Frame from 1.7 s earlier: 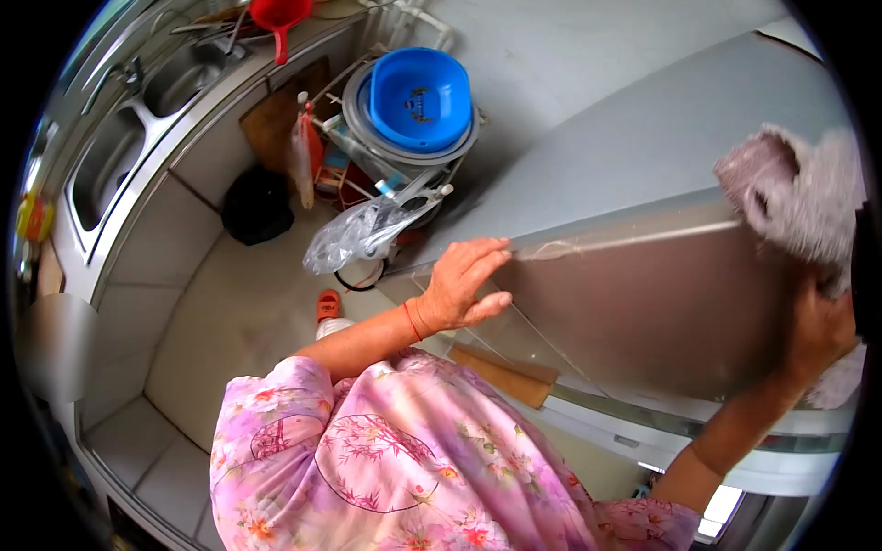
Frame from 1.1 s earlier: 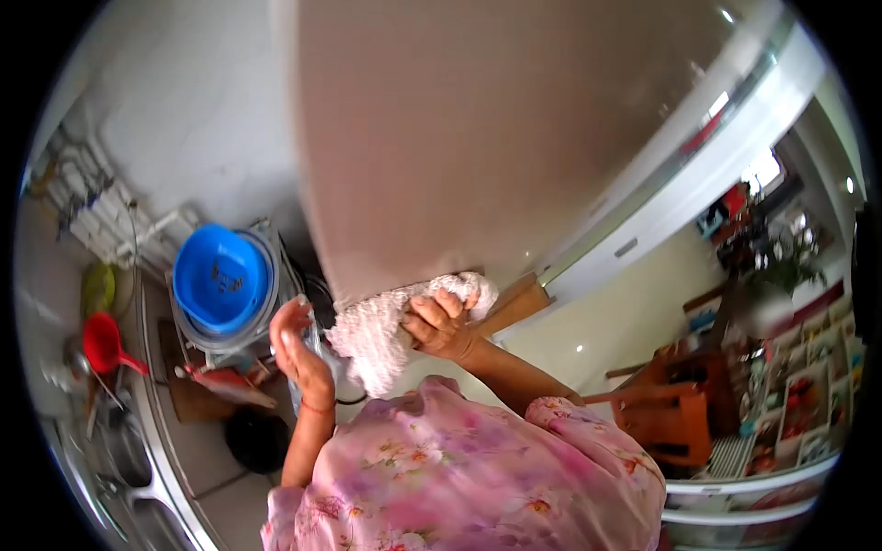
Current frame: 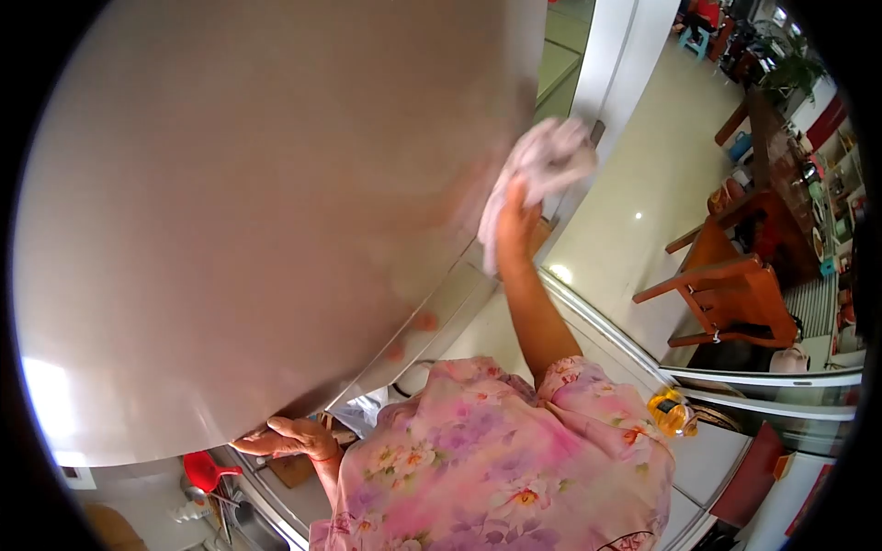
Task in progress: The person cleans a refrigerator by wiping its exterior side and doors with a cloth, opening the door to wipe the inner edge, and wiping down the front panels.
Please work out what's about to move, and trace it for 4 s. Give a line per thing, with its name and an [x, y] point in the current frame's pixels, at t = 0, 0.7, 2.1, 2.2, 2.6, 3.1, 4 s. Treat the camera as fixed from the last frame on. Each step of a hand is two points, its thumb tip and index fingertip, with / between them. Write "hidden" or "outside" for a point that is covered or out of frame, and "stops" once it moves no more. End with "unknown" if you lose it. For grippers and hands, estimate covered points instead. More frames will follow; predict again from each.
pale pink cleaning cloth: [540, 168] [555, 205] [350, 396] [361, 379] [497, 256] [534, 207] [484, 290]
left hand: [264, 417]/[221, 427] [264, 439]/[223, 429] [274, 427]/[237, 395] [276, 428]/[235, 396] [276, 427]/[247, 390] [268, 422]/[245, 388] [266, 423]/[248, 380]
right hand: [513, 180]/[518, 168] [558, 195]/[542, 199] [329, 406]/[329, 396] [336, 391]/[340, 379] [476, 258]/[491, 261] [514, 206]/[520, 204] [491, 274]/[495, 275]

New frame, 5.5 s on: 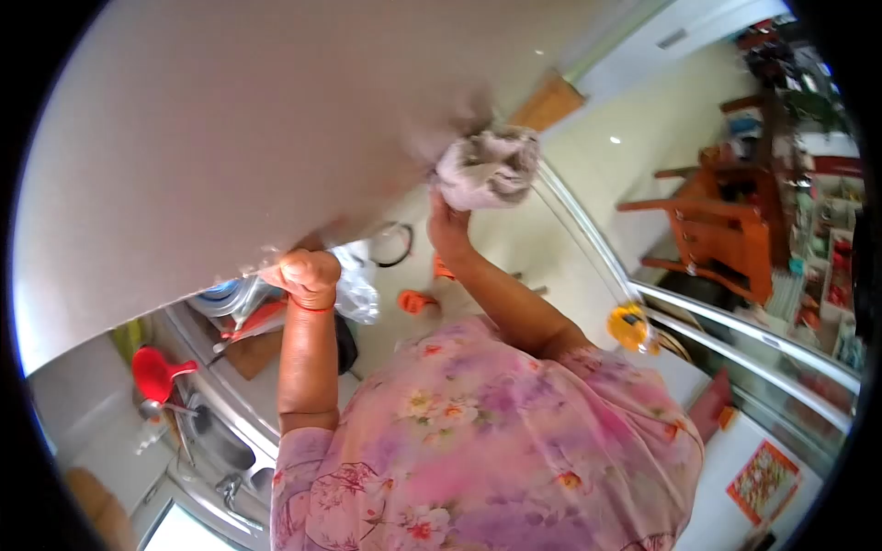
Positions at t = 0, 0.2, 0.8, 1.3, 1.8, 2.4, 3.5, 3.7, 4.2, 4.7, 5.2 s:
pale pink cleaning cloth: [487, 168] [500, 168] [542, 108] [548, 116] [542, 109] [409, 250] [557, 135] [578, 120] [554, 129] [559, 138] [453, 183]
left hand: [286, 253]/[267, 188] [311, 242]/[295, 179] [340, 237]/[327, 238] [334, 226]/[321, 232] [328, 231]/[309, 227] [546, 400]/[555, 422] unknown
right hand: [434, 187]/[450, 161] [434, 180]/[443, 160] [541, 106]/[559, 92] [528, 99]/[532, 89] [533, 98]/[534, 86] [411, 253]/[398, 257] unknown

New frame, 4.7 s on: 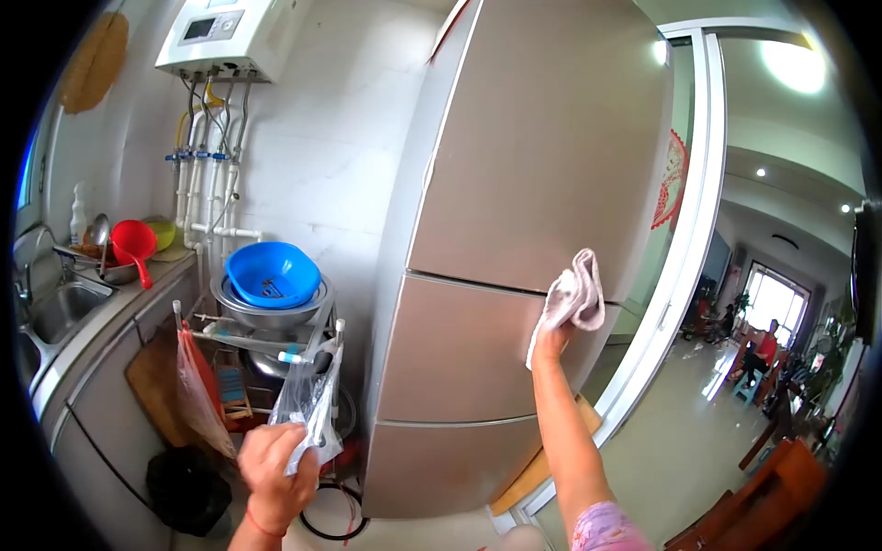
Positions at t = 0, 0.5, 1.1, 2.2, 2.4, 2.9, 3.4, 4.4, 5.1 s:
pale pink cleaning cloth: [572, 299] [516, 223] [388, 319] [590, 332] [585, 318] [423, 340] [523, 333] [472, 415] [423, 502]
left hand: [307, 456]/[307, 447] [357, 491]/[353, 492] [352, 508]/[348, 499] [361, 511]/[357, 503] [360, 510]/[356, 500] [347, 509]/[344, 499] [276, 541]/[265, 529] [310, 538]/[301, 521] [388, 526]/[374, 507]
right hand: [550, 297]/[565, 284] [494, 240]/[516, 207] [396, 324]/[391, 307] [577, 334]/[585, 332] [555, 329]/[569, 324] [422, 349]/[410, 339] [526, 342]/[538, 324] [472, 441]/[489, 422] [443, 510]/[433, 485]

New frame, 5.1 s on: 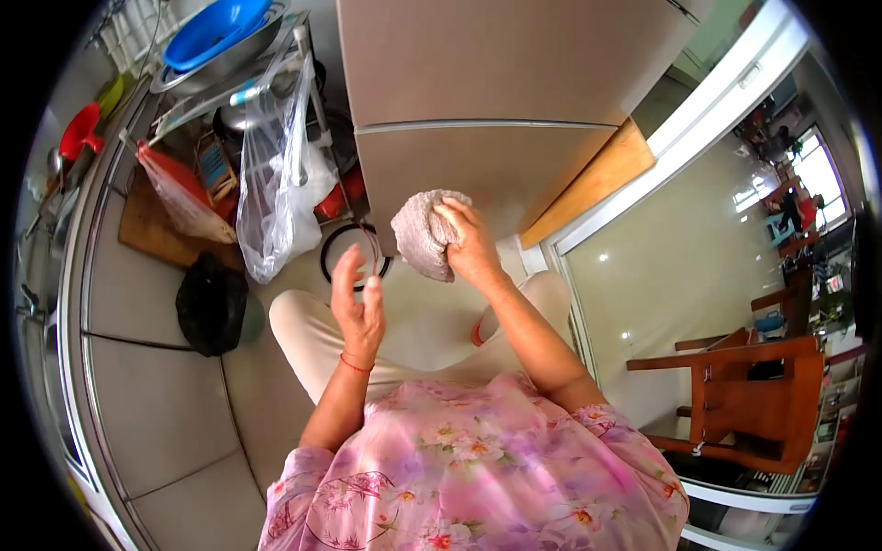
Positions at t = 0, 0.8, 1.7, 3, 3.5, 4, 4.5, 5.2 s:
pale pink cleaning cloth: [427, 233] [275, 167] [398, 242] [505, 139] [590, 135] [500, 219] [536, 190] [589, 158]
left hand: [375, 276]/[358, 251] [314, 185]/[259, 174] [385, 258]/[392, 230] [510, 156]/[536, 143] [592, 155]/[616, 148] [506, 231]/[515, 227] [524, 193]/[527, 168] [582, 176]/[606, 179]
right hand: [454, 242]/[438, 206] [555, 278]/[568, 259] [585, 302]/[597, 288] [460, 266]/[457, 257] [474, 246]/[472, 242] [483, 249]/[481, 254] [477, 271]/[472, 273] [487, 253]/[476, 253]

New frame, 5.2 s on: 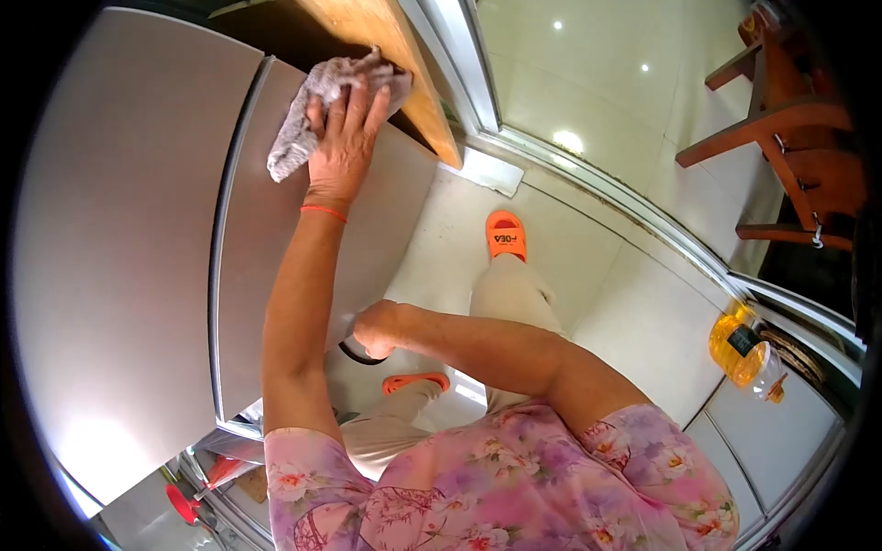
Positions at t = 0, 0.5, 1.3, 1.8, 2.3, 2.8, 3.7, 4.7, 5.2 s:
pale pink cleaning cloth: [331, 107] [394, 144] [364, 263] [308, 381] [237, 440] [226, 324] [297, 290] [146, 544] hidden
left hand: [359, 129]/[382, 89] [410, 170]/[419, 156] [376, 286]/[379, 274] [321, 388]/[309, 372] [237, 440]/[219, 451] [260, 320]/[217, 334] [330, 295]/[333, 271] [165, 540]/outside unknown
right hand: [384, 346]/[381, 347] [376, 335]/[370, 335] [391, 387]/[385, 381] [401, 369]/[401, 358] [389, 372]/[383, 355] [382, 370]/[381, 357] [378, 345]/[371, 323] [441, 316]/[428, 288] [514, 299]/[514, 277]

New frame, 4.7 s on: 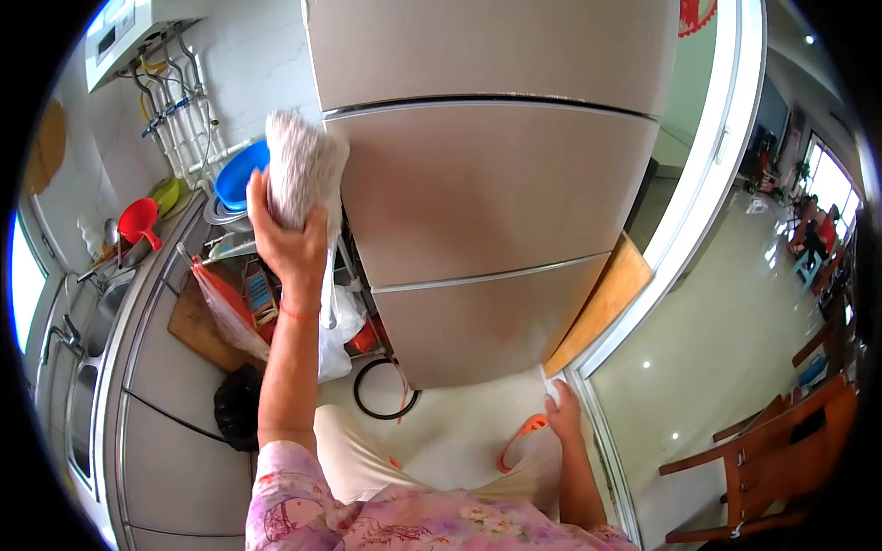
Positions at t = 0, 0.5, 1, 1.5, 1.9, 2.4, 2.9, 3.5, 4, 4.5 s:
pale pink cleaning cloth: [303, 168] [368, 117] [420, 263] [470, 162] [526, 119] [571, 153] [556, 144] [558, 143] [549, 110] [484, 125]
left hand: [313, 208]/[264, 176] [383, 159]/[358, 114] [424, 280]/[439, 266] [454, 201]/[485, 148] [537, 140]/[575, 107] [581, 169]/[579, 107] [548, 158]/[568, 122] [546, 169]/[568, 125] [510, 124]/[539, 89] [493, 138]/[517, 109]
right hand: [548, 400]/[556, 384] [583, 420]/[590, 411] [570, 414]/[574, 406] [578, 420]/[582, 414] [579, 419]/[581, 413] [585, 422]/[588, 415] [588, 422]/[590, 415] [591, 425]/[593, 418] [591, 423]/[593, 418] [585, 419]/[585, 413]

